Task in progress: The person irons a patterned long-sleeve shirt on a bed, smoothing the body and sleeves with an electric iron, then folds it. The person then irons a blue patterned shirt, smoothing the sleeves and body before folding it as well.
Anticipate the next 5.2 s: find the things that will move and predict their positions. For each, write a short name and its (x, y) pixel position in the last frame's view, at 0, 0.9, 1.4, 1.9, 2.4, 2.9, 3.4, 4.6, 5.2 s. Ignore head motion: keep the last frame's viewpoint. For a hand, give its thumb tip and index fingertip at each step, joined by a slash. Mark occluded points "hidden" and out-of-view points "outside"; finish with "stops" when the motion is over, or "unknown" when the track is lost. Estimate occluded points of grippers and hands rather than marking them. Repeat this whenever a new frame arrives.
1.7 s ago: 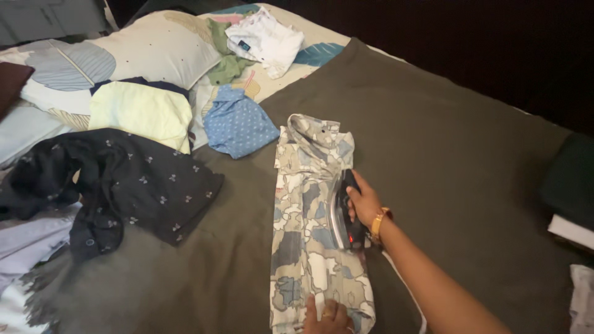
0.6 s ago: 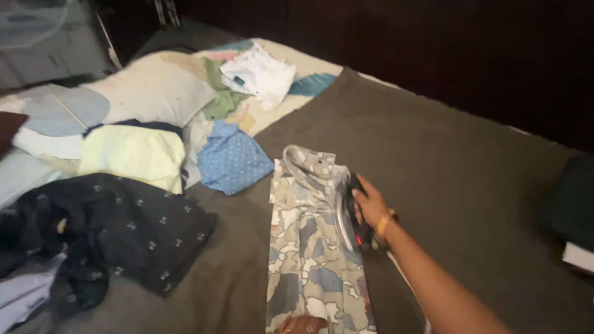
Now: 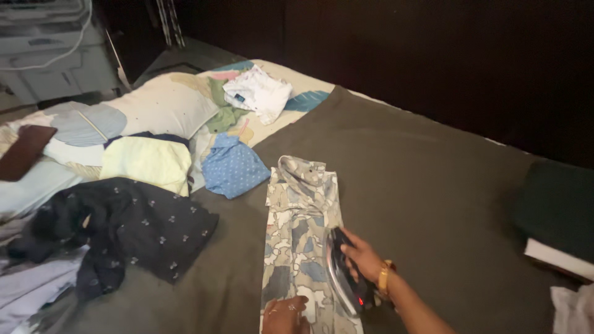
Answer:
grey camouflage-patterned shirt: (303, 250) (305, 241) (299, 243) (300, 238) (302, 243) (295, 228) (305, 235) (309, 263) (308, 243)
black electric iron: (345, 272) (370, 260) (380, 263) (345, 202) (295, 202) (369, 196) (313, 201) (424, 262) (424, 262)
left hand: (301, 320)/(305, 301) (297, 167)/(298, 159) (227, 173)/(221, 175) (227, 173)/(220, 171) (218, 183)/(208, 182) (330, 194)/(311, 167) (288, 216)/(284, 199) outside/(279, 324) (274, 280)/(267, 273)
right hand: (343, 249)/(341, 230) (395, 262)/(391, 239) (407, 266)/(405, 242) (355, 183)/(355, 169) (286, 183)/(282, 170) (371, 178)/(372, 160) (303, 181)/(301, 164) outside/(340, 325) (350, 286)/(353, 267)

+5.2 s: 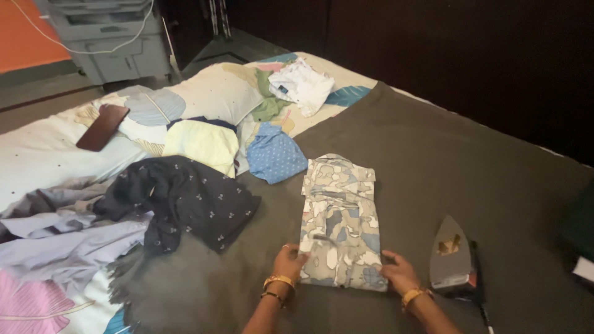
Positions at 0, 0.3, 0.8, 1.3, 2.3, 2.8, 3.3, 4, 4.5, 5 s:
grey camouflage-patterned shirt: (340, 225) (341, 221) (342, 228) (344, 267) (333, 246) (330, 242) stops
black electric iron: (455, 258) (455, 258) (455, 258) (455, 258) (455, 258) (455, 258) (455, 258) (450, 261) (351, 260) (304, 224)
left hand: (307, 253)/(300, 246) (307, 258)/(305, 252) (300, 269)/(296, 261) (298, 263)/(295, 251) (299, 208)/(290, 195) (314, 222)/(311, 195) (323, 248)/(311, 224) (302, 237)/(290, 214) (261, 275)/(257, 266) (261, 254)/(261, 249)
right hand: (377, 269)/(382, 252) (381, 277)/(387, 258) (388, 289)/(395, 262) (400, 279)/(407, 245) (371, 212)/(385, 199) (358, 221)/(365, 199) (357, 253)/(368, 230) (479, 267)/(480, 265) (358, 259)/(372, 229) (305, 209)/(317, 192)

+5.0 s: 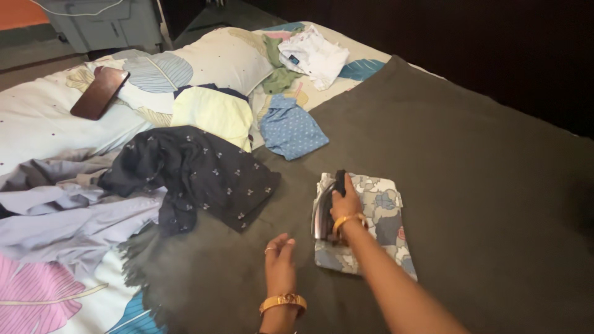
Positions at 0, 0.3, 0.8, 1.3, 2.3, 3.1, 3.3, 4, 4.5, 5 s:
grey camouflage-patterned shirt: (369, 221) (369, 221) (369, 221) (369, 221) (430, 195) (394, 218) (390, 231) (411, 274) stops
black electric iron: (330, 208) (326, 240) (390, 288) (395, 228) (539, 268) (549, 273) (558, 275) (362, 278) (332, 247) (402, 320)
left hand: (289, 240)/(287, 234) (274, 236)/(272, 230) (316, 247)/(309, 231) (362, 252)/(350, 225) (404, 180)/(392, 177) (336, 245)/(332, 240) (353, 271)/(352, 264) (284, 257)/(277, 248) (272, 240)/(267, 232) (339, 266)/(335, 248)
right hand: (334, 192)/(347, 173) (325, 229)/(325, 200) (399, 280)/(400, 243) (400, 217)/(406, 193) (555, 256)/(560, 231) (566, 261)/(572, 236) (572, 261)/(576, 232) (361, 263)/(389, 247) (327, 225)/(331, 202) (406, 299)/(428, 273)

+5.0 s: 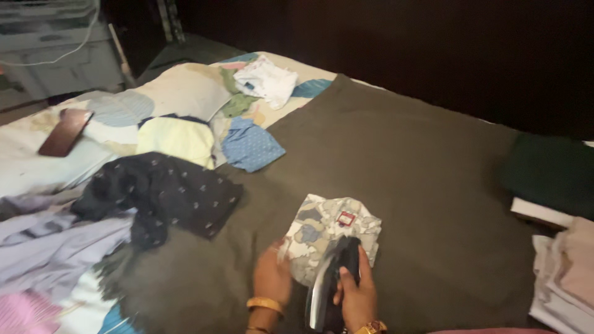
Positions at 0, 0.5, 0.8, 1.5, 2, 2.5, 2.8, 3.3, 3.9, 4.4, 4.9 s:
grey camouflage-patterned shirt: (329, 237) (329, 237) (329, 237) (340, 254) (339, 257) (413, 246) (567, 221) outside outside hidden hidden
black electric iron: (332, 283) (368, 252) (403, 237) (430, 244) stops
left hand: (287, 255)/(283, 241) (320, 280)/(316, 255) (313, 271)/(311, 251) (309, 236)/(285, 229) (309, 237)/(303, 241) (360, 220)/(360, 213) (507, 205)/(503, 184) (522, 246)/(501, 215) (337, 185)/(324, 155) (240, 219)/(227, 197) (240, 222)/(227, 203)
right hand: (342, 271)/(358, 248) (376, 236)/(392, 223) (418, 221)/(427, 209) (375, 280)/(393, 269) (358, 270)/(355, 266) (449, 239)/(437, 222) outside outside (390, 217)/(389, 182) (278, 214)/(276, 191) (269, 169)/(271, 137)

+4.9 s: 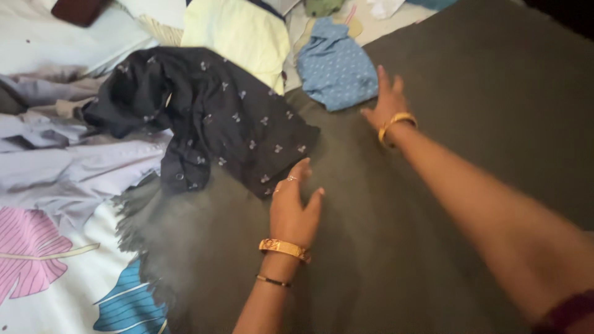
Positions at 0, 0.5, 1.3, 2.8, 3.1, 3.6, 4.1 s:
blue patterned shirt: (337, 67) (333, 61) (382, 229) outside hidden (311, 199) (273, 206)
left hand: (319, 194)/(306, 161) (323, 194)/(311, 166) (345, 214)/(341, 201) unknown
right hand: (364, 114)/(382, 67) (346, 91)/(344, 73) (410, 254)/(402, 258) unknown

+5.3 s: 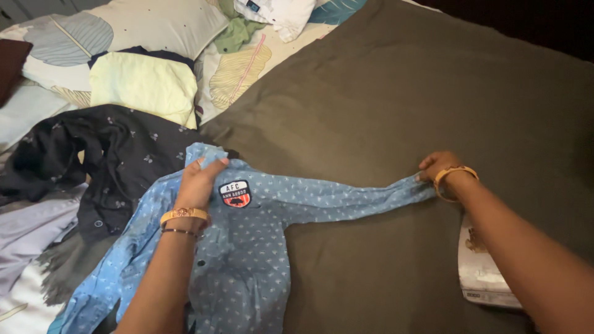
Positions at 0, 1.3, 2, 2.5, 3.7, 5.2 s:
black electric iron: (484, 264) (484, 264) (484, 264) (484, 264) (351, 201) (421, 169)
blue patterned shirt: (232, 246) (219, 251) (233, 246) (228, 238) stops
left hand: (223, 164)/(224, 160) (178, 163)/(168, 160) (187, 185)/(172, 171) (290, 186)/(294, 177) (302, 219)/(264, 153) (303, 225)/(270, 157)
right hand: (418, 180)/(422, 169) (445, 147)/(438, 138) (521, 107)/(515, 103) (502, 158)/(501, 162) (348, 186)/(353, 173) (418, 142)/(427, 141)

